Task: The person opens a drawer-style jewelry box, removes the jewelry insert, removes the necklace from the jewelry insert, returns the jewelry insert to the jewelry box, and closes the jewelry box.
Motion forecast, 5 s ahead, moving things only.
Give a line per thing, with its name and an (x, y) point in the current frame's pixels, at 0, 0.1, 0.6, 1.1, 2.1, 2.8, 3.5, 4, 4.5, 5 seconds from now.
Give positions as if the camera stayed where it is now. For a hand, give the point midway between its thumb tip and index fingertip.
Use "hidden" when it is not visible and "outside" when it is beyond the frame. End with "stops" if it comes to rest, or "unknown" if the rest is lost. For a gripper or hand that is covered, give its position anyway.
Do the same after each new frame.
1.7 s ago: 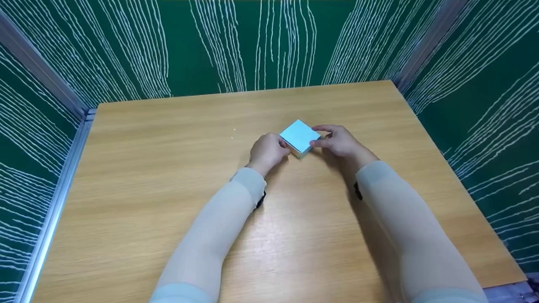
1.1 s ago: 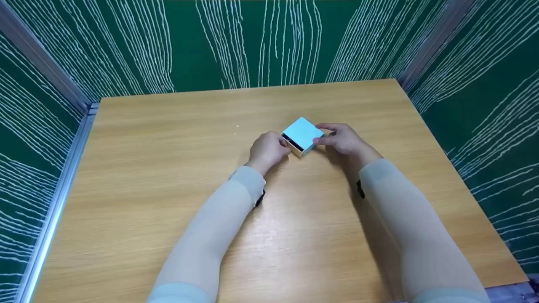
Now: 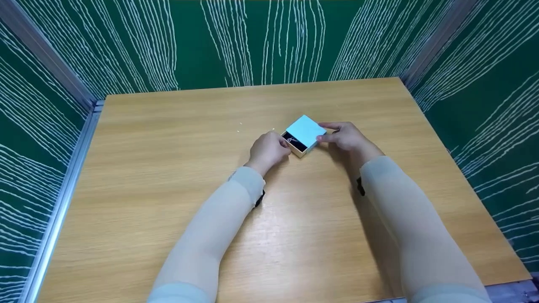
left hand: (297, 152) (297, 152) (297, 153) (295, 154) (292, 157) (291, 159) (290, 160) (289, 160) (289, 161) (293, 148)

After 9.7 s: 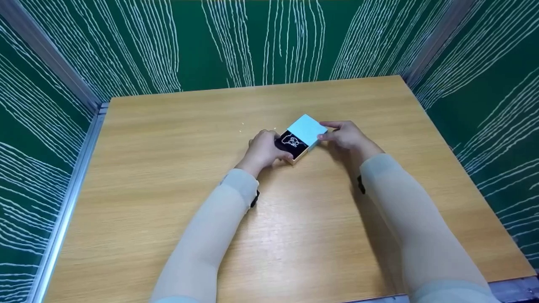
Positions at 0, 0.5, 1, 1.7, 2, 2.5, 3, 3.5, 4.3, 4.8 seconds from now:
black square jewelry insert: (291, 144) (291, 144) (293, 143) (291, 144) (291, 145) (289, 146) (286, 147) (282, 149) (273, 152) (271, 154)
silver chain necklace: (291, 141) (292, 140) (293, 140) (291, 142) (290, 143) (286, 145) (284, 145) (281, 147) (274, 151) (272, 151)
left hand: (298, 146) (299, 144) (301, 145) (297, 148) (296, 149) (293, 152) (290, 154) (287, 156) (279, 157) (277, 158)

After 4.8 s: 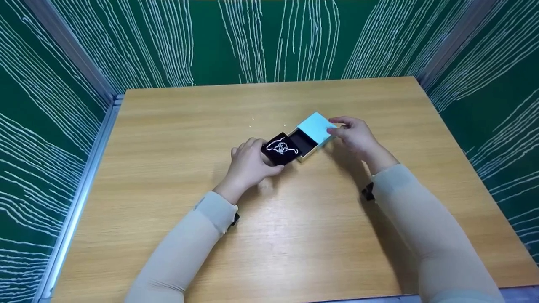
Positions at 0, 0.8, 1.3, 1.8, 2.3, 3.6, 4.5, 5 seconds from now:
black square jewelry insert: (280, 150) (282, 151) (282, 152) (282, 152) (281, 151) (278, 153) (274, 164) (271, 166)
silver chain necklace: (281, 147) (283, 150) (283, 150) (284, 150) (283, 149) (282, 150) (281, 160) (279, 162)
left hand: (286, 154) (287, 157) (288, 157) (288, 156) (287, 156) (282, 157) (276, 166) (274, 168)
right hand: (339, 123) (315, 149) (312, 153) (311, 153) (310, 153) (325, 143) (332, 139) (331, 138)

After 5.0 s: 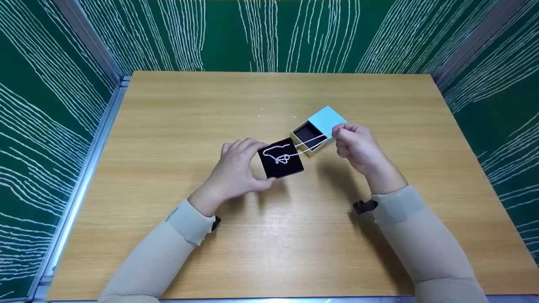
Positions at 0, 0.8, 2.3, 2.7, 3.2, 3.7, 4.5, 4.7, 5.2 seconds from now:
silver chain necklace: (288, 155) (287, 158) (339, 146) (328, 153) (326, 156) stops
right hand: (343, 134) (349, 132) (357, 124) (353, 130) (345, 143) (341, 152) (341, 152) (348, 141) (356, 125)

